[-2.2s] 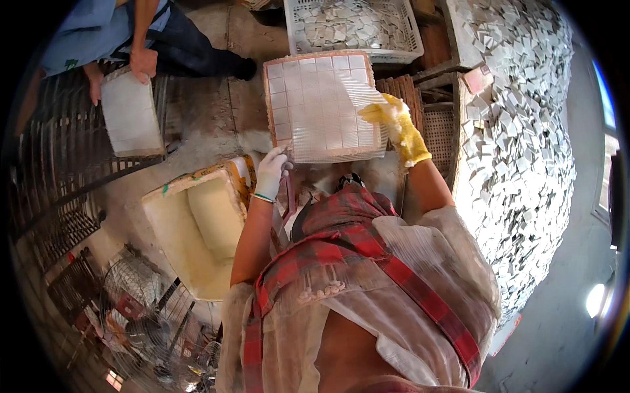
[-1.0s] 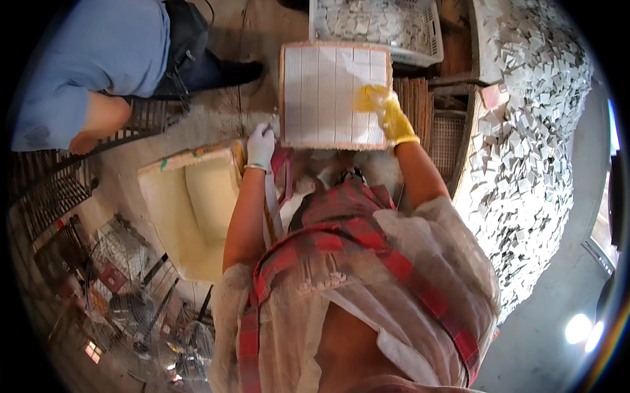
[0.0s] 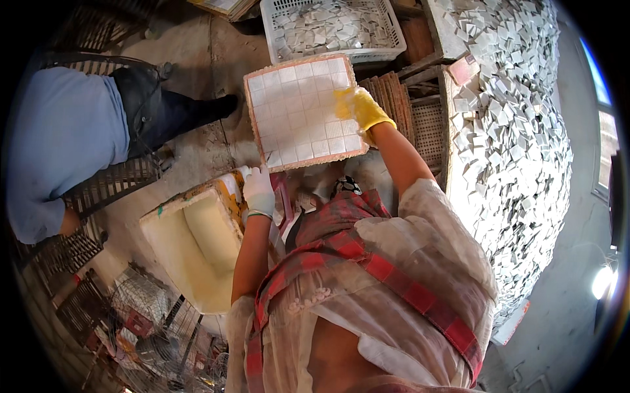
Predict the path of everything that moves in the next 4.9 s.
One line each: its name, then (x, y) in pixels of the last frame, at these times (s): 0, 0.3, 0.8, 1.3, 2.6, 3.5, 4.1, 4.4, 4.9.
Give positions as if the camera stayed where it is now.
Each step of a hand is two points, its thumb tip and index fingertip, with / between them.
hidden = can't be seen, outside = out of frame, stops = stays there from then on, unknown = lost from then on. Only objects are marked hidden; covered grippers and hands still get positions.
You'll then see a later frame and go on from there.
thin metal pick tool: (268, 159) (267, 158) (268, 177) (266, 181) (214, 253) (238, 243) (224, 312) (223, 296) (209, 256)
white mesh sheet: hidden hidden hidden hidden hidden hidden (214, 237) (186, 272) (165, 267)
left hand: (263, 177)/(263, 166) (263, 179)/(263, 166) (267, 190)/(263, 180) (268, 194)/(263, 184) (217, 258)/(216, 256) (242, 247)/(240, 244) (227, 312)/(223, 307) (234, 301)/(229, 294) (223, 277)/(218, 263)
right hand: (345, 115)/(340, 103) (349, 92)/(354, 84) (275, 115)/(265, 108) (326, 70)/(312, 66) (301, 102)/(293, 114) (196, 220)/(188, 227) (193, 241)/(192, 239) (168, 268)/(166, 266) (134, 274)/(123, 268)

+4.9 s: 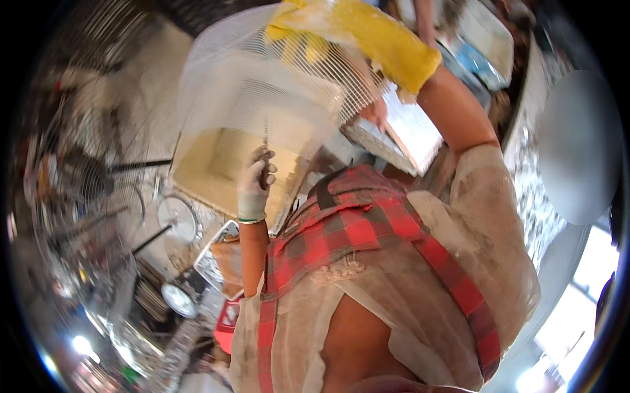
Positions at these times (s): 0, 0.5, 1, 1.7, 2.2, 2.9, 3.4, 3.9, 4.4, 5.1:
thin metal pick tool: (266, 136) (367, 123) (393, 147) (357, 101) (353, 105) (360, 122) (359, 121) (359, 121) (359, 123) (338, 133)
white mesh sheet: (276, 84) (433, 136) (429, 167) (396, 120) (394, 121) (398, 121) (392, 121) stops
left hand: (259, 165)/(263, 150) (351, 130)/(359, 122) (386, 148)/(386, 149) (353, 104)/(354, 103) (349, 107)/(350, 107) (346, 130)/(352, 123) (347, 133)/(350, 125) (345, 132)/(349, 125) (347, 131)/(349, 124) (335, 143)/(335, 137)
right hand: (284, 42)/(268, 30) (499, 124)/(486, 102) (468, 181)/(457, 175) (433, 127)/(424, 126) (431, 126)/(423, 127) (433, 123)/(427, 124) (423, 135)/(423, 132) (434, 132)/(437, 127) (391, 125)/(391, 117) (435, 121)/(425, 114)

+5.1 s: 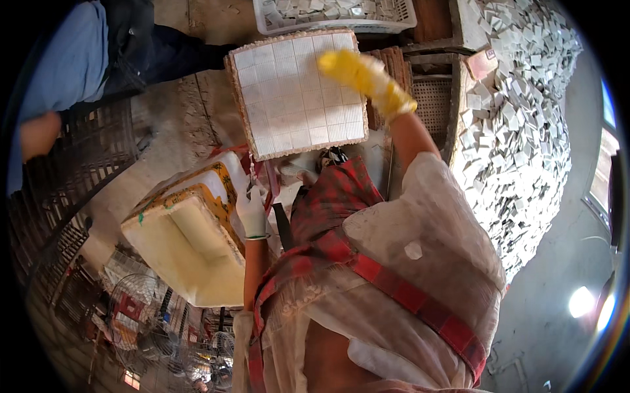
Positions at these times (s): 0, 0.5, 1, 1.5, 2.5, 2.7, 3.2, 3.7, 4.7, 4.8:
thin metal pick tool: (251, 172) (250, 195) (309, 137) (311, 137) (214, 220) (219, 224) (215, 255) (225, 284) (243, 205) (255, 183)
white mesh sheet: hidden hidden hidden hidden hidden hidden hidden (183, 262) (304, 190) (318, 169)
left hand: (255, 189)/(252, 177) (254, 213)/(245, 197) (300, 161)/(301, 144) (305, 157)/(304, 144) (223, 225)/(220, 220) (230, 232)/(225, 227) (229, 263)/(220, 261) (241, 290)/(232, 284) (236, 230)/(236, 206) (246, 218)/(247, 195)
right hand: (344, 58)/(326, 59) (245, 103)/(230, 113) (385, 80)/(367, 87) (394, 78)/(374, 80) (162, 262)/(146, 241) (181, 230)/(165, 243) (195, 215)/(197, 211) (161, 246)/(162, 242) (390, 222)/(362, 149) (416, 194)/(386, 134)

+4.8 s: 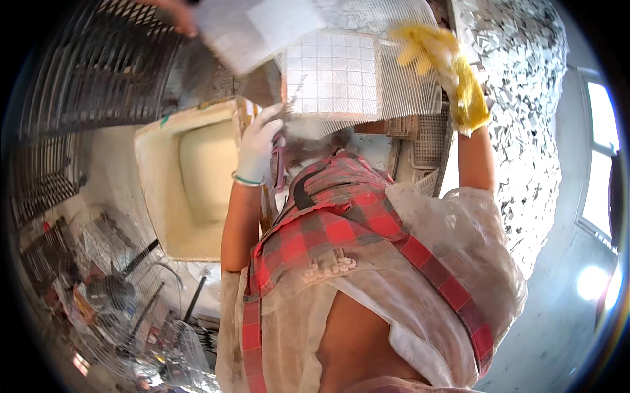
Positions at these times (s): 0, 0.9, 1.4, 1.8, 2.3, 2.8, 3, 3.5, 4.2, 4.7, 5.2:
thin metal pick tool: (294, 96) (280, 91) (278, 92) (279, 93) (289, 106) (286, 109) (287, 109) (290, 106) (289, 122) (196, 136) (213, 187)
white mesh sheet: (356, 67) (332, 74) (331, 74) (330, 76) (331, 74) (329, 75) (332, 79) stops
left hand: (276, 124)/(282, 111) (278, 95)/(279, 92) (277, 97)/(279, 93) (274, 98)/(275, 93) (282, 124)/(283, 114) (281, 128)/(281, 115) (282, 126)/(282, 115) (282, 126)/(284, 116) (285, 137)/(282, 128) (212, 152)/(203, 146) (217, 196)/(215, 193)
right hand: (421, 47)/(401, 37) (365, 68)/(357, 68) (362, 66)/(354, 70) (361, 70)/(354, 73) (363, 68)/(354, 70) (368, 88)/(364, 68) (366, 57)/(363, 45) (291, 67)/(285, 58) (321, 100)/(312, 95) (309, 115)/(302, 131) (373, 38)/(355, 38)

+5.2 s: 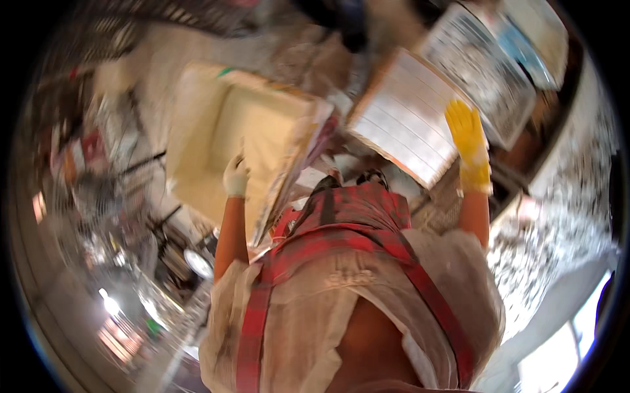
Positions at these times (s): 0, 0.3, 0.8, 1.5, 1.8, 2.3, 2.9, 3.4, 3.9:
thin metal pick tool: (242, 150) (225, 148) (258, 155) (211, 201) (230, 181) (263, 164) (404, 188) (416, 199) (411, 194)
white mesh sheet: hidden hidden hidden (233, 137) (180, 145) (271, 150) (454, 212) (453, 227) (451, 220)
left hand: (242, 162)/(242, 156) (233, 154)/(230, 151) (261, 164)/(261, 159) (220, 215)/(217, 205) (234, 201)/(235, 187) (248, 194)/(256, 176) (396, 190)/(404, 185) (409, 201)/(416, 198) (403, 196)/(411, 192)
right hand: (477, 118)/(461, 104) (403, 122)/(391, 118) (246, 113)/(221, 113) (224, 120)/(223, 116) (160, 130)/(154, 126) (335, 131)/(308, 99) (494, 251)/(499, 239) (480, 268)/(484, 257) (476, 254)/(477, 243)

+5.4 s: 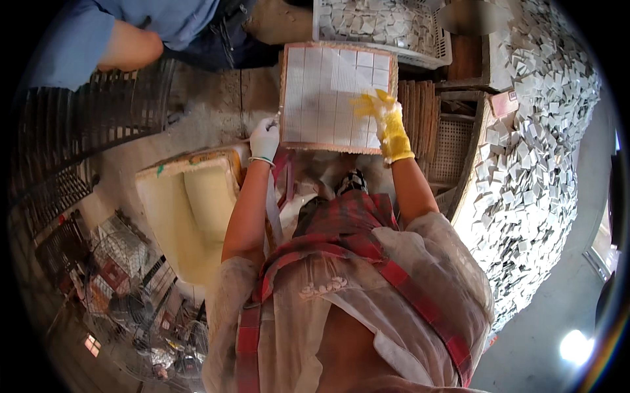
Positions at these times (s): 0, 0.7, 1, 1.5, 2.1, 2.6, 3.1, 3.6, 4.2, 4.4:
thin metal pick tool: (276, 118) (290, 133) (290, 132) (290, 133) (286, 142) (287, 144) (177, 190) (210, 223) (231, 214) (230, 213)
left hand: (272, 128)/(272, 121) (280, 152)/(284, 140) (279, 151)/(284, 140) (279, 151)/(284, 140) (281, 160)/(283, 148) (281, 172)/(278, 159) (192, 209)/(182, 201) (213, 228)/(212, 226) (236, 220)/(237, 215) (239, 225)/(238, 218)
right hand: (372, 97)/(365, 95) (379, 98)/(374, 94) (370, 107)/(369, 95) (360, 58)/(360, 47) (316, 112)/(303, 114) (316, 107)/(310, 93) (330, 127)/(324, 129) (358, 58)/(344, 72) (188, 202)/(170, 210) (207, 194)/(199, 200)

